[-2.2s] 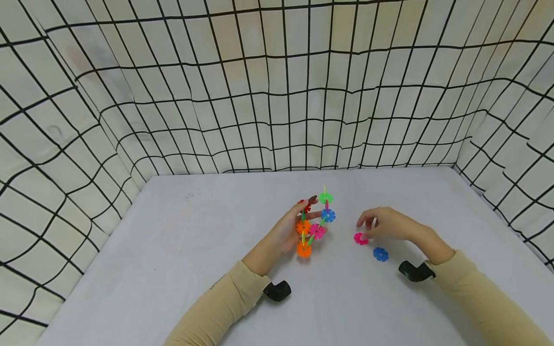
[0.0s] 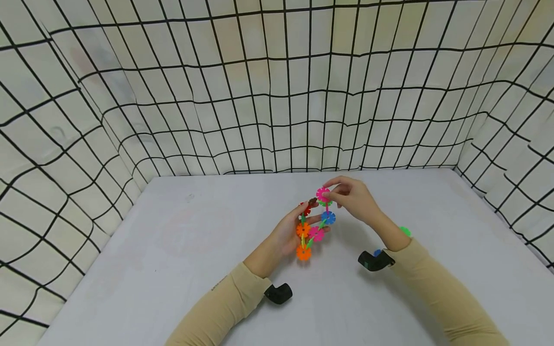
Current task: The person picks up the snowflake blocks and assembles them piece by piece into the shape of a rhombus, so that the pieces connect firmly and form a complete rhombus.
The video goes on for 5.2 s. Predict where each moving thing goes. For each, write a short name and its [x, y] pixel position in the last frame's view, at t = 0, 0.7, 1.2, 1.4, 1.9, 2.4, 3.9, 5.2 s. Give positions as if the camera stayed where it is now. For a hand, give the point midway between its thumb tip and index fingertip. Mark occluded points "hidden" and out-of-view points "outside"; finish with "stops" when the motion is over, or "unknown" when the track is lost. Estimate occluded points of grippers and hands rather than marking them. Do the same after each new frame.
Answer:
multicolored snowflake block assembly: [314, 226] [315, 226] [313, 226] [314, 226] [315, 227] [317, 233] stops
pink snowflake block: [323, 195] [322, 196] [319, 197] [320, 198] [319, 198] [318, 203] [313, 204] [316, 207]
blue snowflake block: [379, 254] [379, 254] [379, 254] [379, 254] [379, 254] [379, 254] [380, 254] [343, 196]
right hand: [313, 191] [311, 193] [309, 193] [309, 195] [310, 194] [309, 199] [369, 254] [333, 192]

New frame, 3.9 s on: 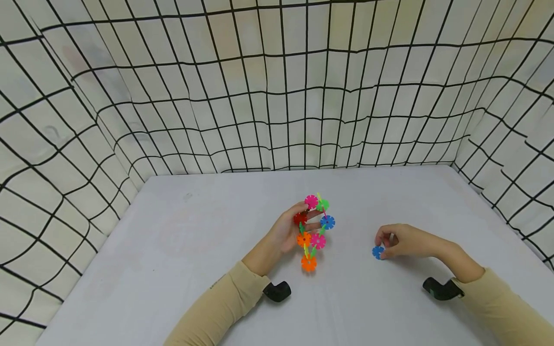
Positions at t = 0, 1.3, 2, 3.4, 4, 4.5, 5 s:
pink snowflake block: [311, 202] [313, 205] [315, 207] [315, 209] stops
blue snowflake block: [378, 252] [340, 194] [326, 198] [319, 203] stops
left hand: [297, 205] [300, 204] [303, 206] [302, 207] [302, 206] [307, 208] [308, 207]
right hand: [367, 251] [331, 190] [316, 195] [313, 200] [311, 200] [309, 202] [317, 198]

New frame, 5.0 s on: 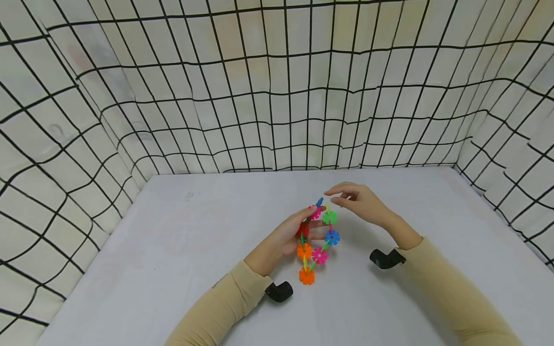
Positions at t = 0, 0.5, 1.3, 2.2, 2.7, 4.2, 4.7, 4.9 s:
blue snowflake block: [319, 202] [320, 202] [319, 201] [320, 203] [319, 204] [313, 201] [307, 200] [307, 199]
green snowflake block: [404, 230] [404, 230] [404, 229] [353, 192] [330, 196] [318, 195] [309, 194] [308, 194]
left hand: [310, 208] [310, 207] [308, 207] [309, 207] [307, 207] [302, 205] stops
right hand: [319, 198] [370, 212] [391, 228] [341, 188] [318, 189] [306, 206] stops

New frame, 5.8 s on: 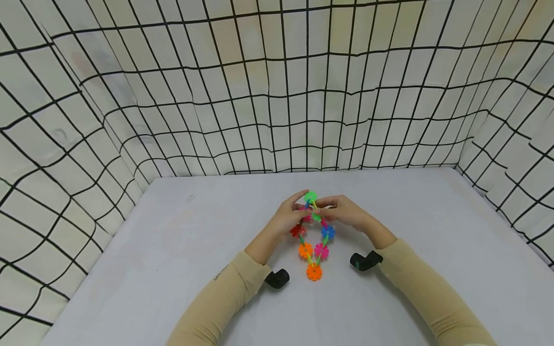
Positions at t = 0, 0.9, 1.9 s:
right hand: [302, 208] [303, 211] [311, 219]

